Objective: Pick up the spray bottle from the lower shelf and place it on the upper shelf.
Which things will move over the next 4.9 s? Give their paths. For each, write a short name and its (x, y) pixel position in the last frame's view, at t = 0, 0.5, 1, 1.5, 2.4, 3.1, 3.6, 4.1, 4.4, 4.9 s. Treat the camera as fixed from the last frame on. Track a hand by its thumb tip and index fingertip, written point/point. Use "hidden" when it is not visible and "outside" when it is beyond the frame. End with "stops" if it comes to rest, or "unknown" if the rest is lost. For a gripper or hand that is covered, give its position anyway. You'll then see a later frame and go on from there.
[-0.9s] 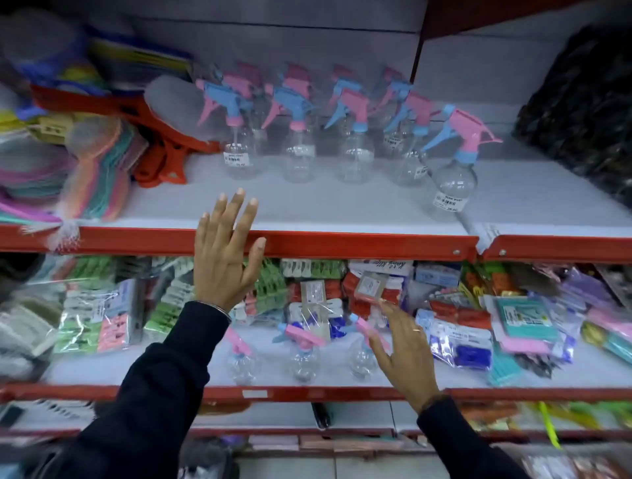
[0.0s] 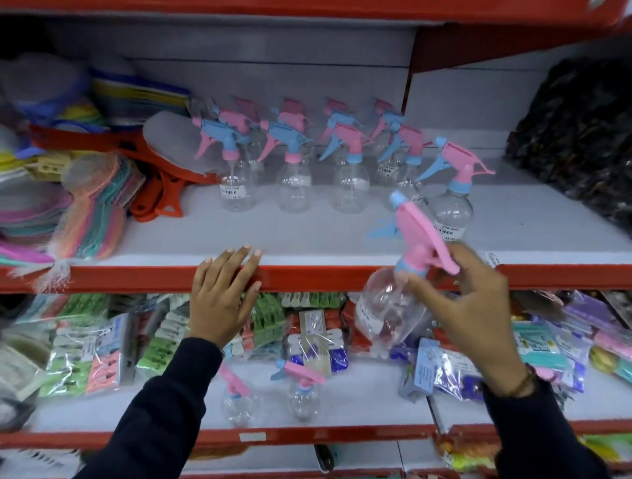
clear spray bottle with pink head: (400, 281) (363, 201) stops
clear spray bottle with pink head: (304, 392) (304, 392) (304, 392) (304, 392) (304, 280) (278, 195) stops
clear spray bottle with pink head: (238, 397) (238, 397) (238, 397) (238, 397) (238, 397) (238, 397) (238, 397) (237, 390) (236, 386) (184, 237)
left hand: (255, 275)/(253, 247) (255, 275)/(254, 244) (256, 275)/(255, 243) (208, 273)/(207, 244) (209, 276)/(208, 246) (209, 275)/(210, 245) (202, 276)/(203, 244) (163, 273)/(161, 246) stops
right hand: (401, 277)/(412, 252) (355, 185)/(369, 176) (360, 187)/(383, 161) (313, 341)/(320, 315) (300, 280)/(315, 254) (270, 182)/(289, 177) (274, 192)/(294, 178) (214, 400)/(242, 360) (226, 385)/(237, 367) (169, 232)/(192, 210)

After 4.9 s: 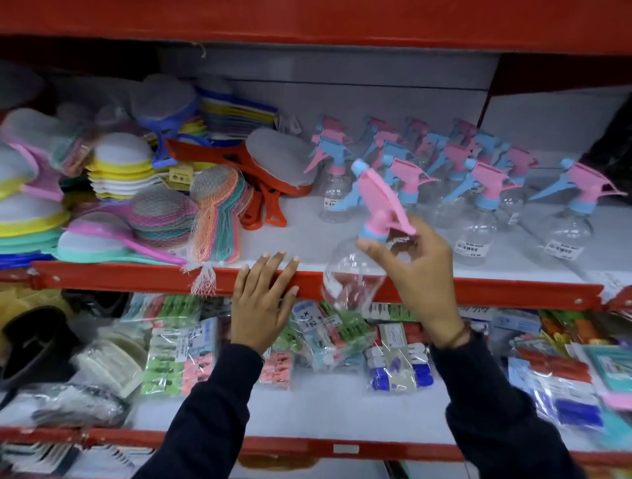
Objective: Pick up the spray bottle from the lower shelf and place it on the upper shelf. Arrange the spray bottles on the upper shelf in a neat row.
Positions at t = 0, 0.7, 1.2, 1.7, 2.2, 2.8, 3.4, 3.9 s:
clear spray bottle with pink head: (363, 247) (333, 207) (334, 212) stops
left hand: (293, 281)/(291, 256) (292, 279)/(291, 253) (307, 259)/(294, 228) (317, 248)/(306, 214) (402, 243)/(382, 206) (466, 238)/(454, 205) (498, 245)/(470, 210) (572, 254)/(544, 214)
right hand: (361, 242)/(376, 222) (327, 195)/(346, 187) (348, 211)/(353, 205) (360, 223)/(349, 234) (434, 209)/(413, 218) (541, 220)/(517, 208) (569, 219)/(529, 219) (631, 218)/(584, 225)

